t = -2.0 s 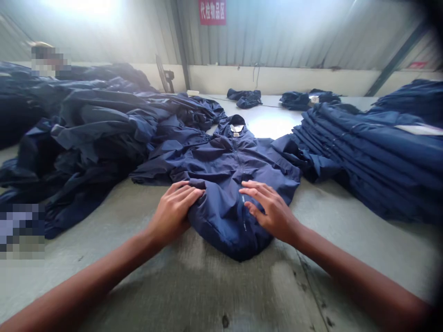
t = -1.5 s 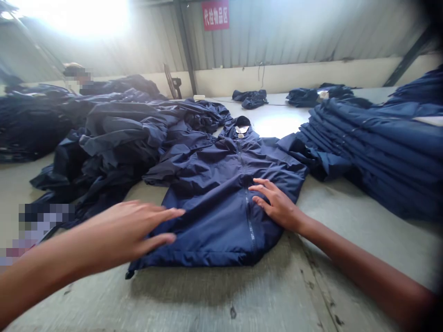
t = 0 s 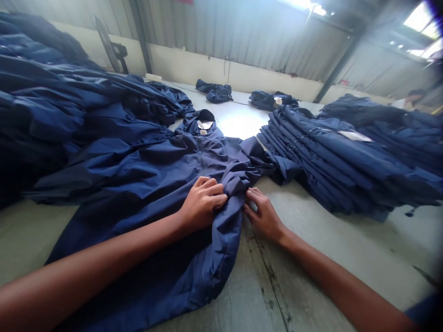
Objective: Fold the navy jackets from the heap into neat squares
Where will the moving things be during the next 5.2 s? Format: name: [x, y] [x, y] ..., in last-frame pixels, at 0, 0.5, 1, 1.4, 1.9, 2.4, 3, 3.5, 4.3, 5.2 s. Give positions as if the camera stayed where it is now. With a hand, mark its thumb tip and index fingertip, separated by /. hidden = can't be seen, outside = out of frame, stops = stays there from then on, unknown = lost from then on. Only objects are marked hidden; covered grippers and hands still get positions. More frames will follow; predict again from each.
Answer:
navy hooded zip jacket: [176, 198] [176, 201] [179, 199] [180, 199] [192, 200] [194, 207] [195, 207] [200, 202] [203, 200] [197, 219]
left hand: [223, 200]/[216, 210] [229, 199]/[236, 185] [227, 206]/[245, 192] [227, 203]/[242, 188] [232, 207]/[241, 198] [227, 220]/[239, 205] [136, 186]/[140, 175] [157, 173]/[157, 166] [150, 192]/[157, 180] [144, 231]/[153, 211]
right hand: [241, 203]/[239, 202] [282, 184]/[273, 177] [273, 179]/[276, 167] [278, 175]/[276, 172] [305, 179]/[295, 176] [254, 204]/[255, 189] [249, 187]/[244, 175] [242, 172]/[249, 173] [229, 177]/[239, 172] [228, 180]/[241, 183]

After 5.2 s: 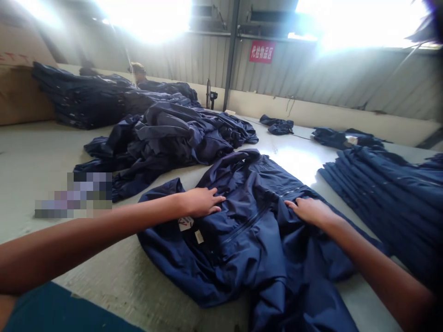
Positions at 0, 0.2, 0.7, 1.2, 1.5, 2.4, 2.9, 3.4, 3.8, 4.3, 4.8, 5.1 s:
navy hooded zip jacket: [253, 221] [256, 223] [264, 227] [261, 220] [259, 224] [259, 218] [259, 219] [257, 218] [261, 209] [259, 212] [255, 214] [253, 213]
left hand: [222, 210]/[226, 201] [228, 228]/[232, 215] [226, 197]/[233, 189] [224, 184]/[228, 179] [230, 179]/[232, 169] [242, 155]/[240, 153] [245, 158]/[244, 159] [242, 157]/[240, 153] [250, 163]/[250, 159] [227, 199]/[233, 188] [230, 189]/[231, 177] [247, 181]/[247, 173]

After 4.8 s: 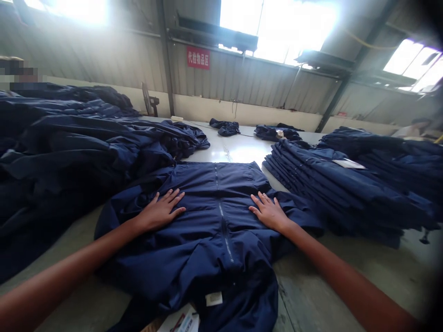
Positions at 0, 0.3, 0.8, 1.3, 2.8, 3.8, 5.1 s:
navy hooded zip jacket: [215, 226] [212, 226] [214, 226] [211, 226] [217, 216] [213, 219] [212, 221]
left hand: [183, 209]/[183, 194] [199, 195]/[198, 185] [221, 201]/[221, 192] [220, 201]/[220, 192] [272, 204]/[278, 194] [270, 210]/[285, 207] [278, 214]/[273, 208]
right hand: [249, 207]/[251, 196] [249, 207]/[250, 196] [259, 201]/[257, 192] [282, 207]/[290, 197] [311, 177]/[301, 173] [303, 191]/[310, 182] [286, 206]/[282, 198]

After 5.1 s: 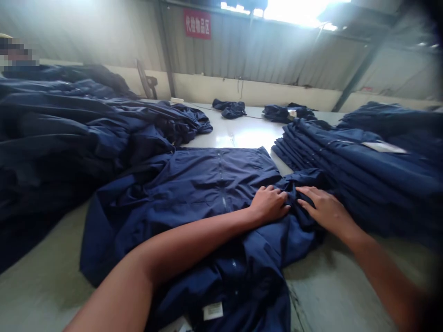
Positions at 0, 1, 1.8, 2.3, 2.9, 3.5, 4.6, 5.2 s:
navy hooded zip jacket: [215, 212] [215, 225] [213, 226] [213, 223] [213, 221] [214, 220] [213, 226] [211, 214]
left hand: [291, 207]/[285, 199] [173, 225]/[185, 216] [89, 196]/[98, 184] [115, 210]/[127, 204] [61, 200]/[73, 192] [111, 197]/[129, 180] [271, 202]/[280, 181] [302, 219]/[302, 206]
right hand: [300, 198]/[296, 188] [247, 214]/[238, 201] [153, 213]/[148, 206] [159, 207]/[145, 197] [162, 209]/[147, 208] [162, 211]/[149, 207] [293, 190]/[285, 188] [323, 197]/[318, 192]

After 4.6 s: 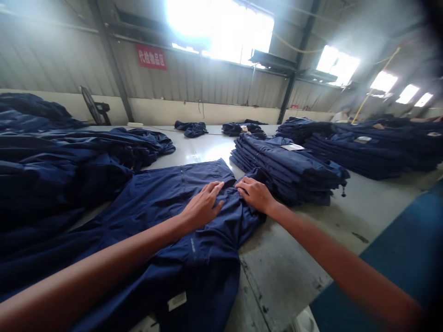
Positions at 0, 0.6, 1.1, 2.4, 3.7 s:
navy hooded zip jacket: [176, 235] [176, 227] [176, 227] [178, 223] [177, 224]
left hand: [222, 202]/[226, 184] [251, 210]/[251, 201] [240, 193]/[243, 192] [239, 206]/[247, 192] [238, 205]/[247, 197]
right hand: [238, 189]/[234, 188] [261, 189]/[259, 187] [251, 168]/[251, 163] [301, 109]/[300, 108] [275, 140]/[279, 135]

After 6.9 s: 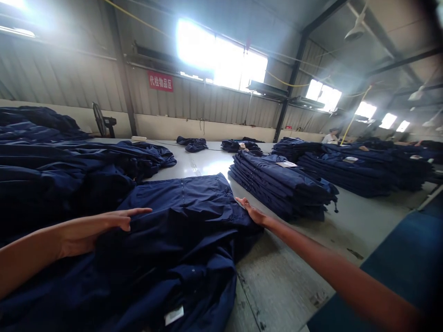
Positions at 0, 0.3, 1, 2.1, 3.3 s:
navy hooded zip jacket: [173, 244] [169, 242] [175, 239] [173, 252] [185, 249]
right hand: [244, 198]/[234, 197] [237, 200]/[229, 201] [230, 210]/[225, 201] [230, 216]/[225, 207] [208, 206]/[204, 202]

